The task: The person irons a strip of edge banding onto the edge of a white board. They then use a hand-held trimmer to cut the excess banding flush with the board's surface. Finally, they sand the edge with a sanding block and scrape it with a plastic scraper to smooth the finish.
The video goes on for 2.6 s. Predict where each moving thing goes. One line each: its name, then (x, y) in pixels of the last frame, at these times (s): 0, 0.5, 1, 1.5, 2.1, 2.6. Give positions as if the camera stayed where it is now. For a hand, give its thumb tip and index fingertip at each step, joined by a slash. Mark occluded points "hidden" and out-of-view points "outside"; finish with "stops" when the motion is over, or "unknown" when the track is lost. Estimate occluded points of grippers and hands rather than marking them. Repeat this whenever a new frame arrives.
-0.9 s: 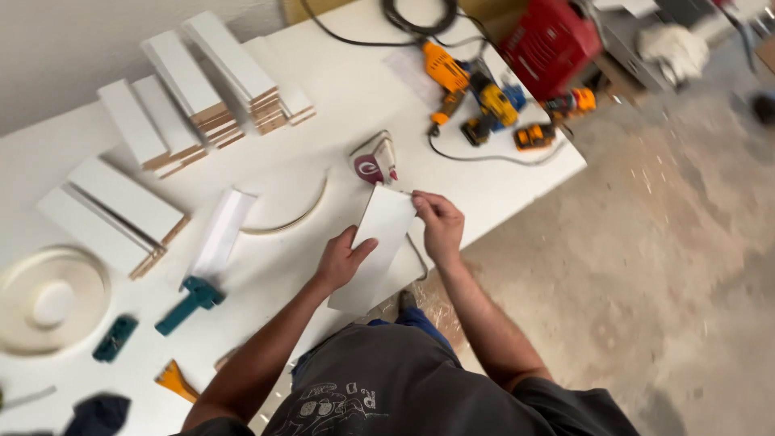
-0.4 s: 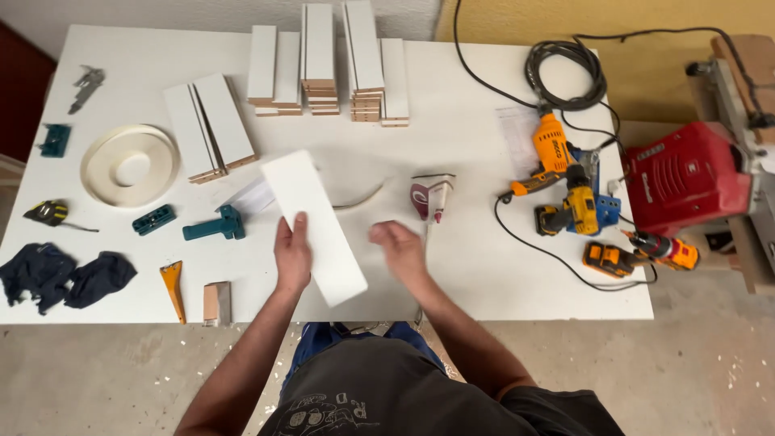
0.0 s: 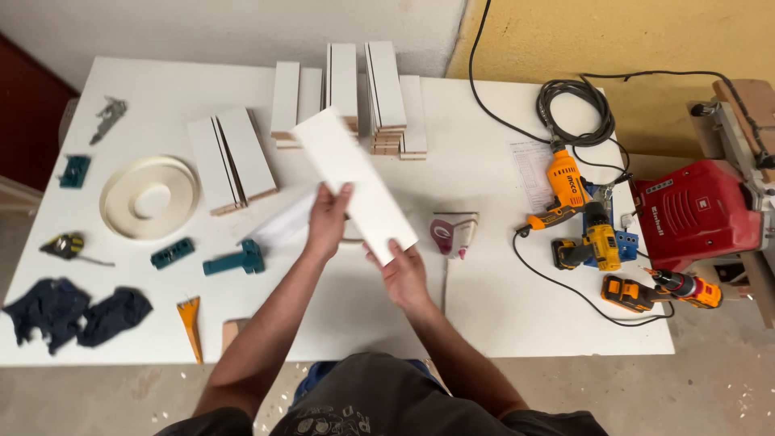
white board: (355, 185) (440, 101) (421, 115) stops
white board: (209, 165) (209, 165) (209, 165) (202, 156) (282, 191) (365, 274)
left hand: (346, 185)/(342, 180) (262, 232)/(263, 230) (227, 228)/(227, 229) (239, 187)/(195, 181) (267, 249)/(242, 209) (331, 309)/(324, 306)
right hand: (389, 238)/(388, 230) (446, 131)/(444, 138) (440, 138)/(442, 149) (378, 203)/(380, 198) (334, 247)/(333, 237) (373, 283)/(374, 284)

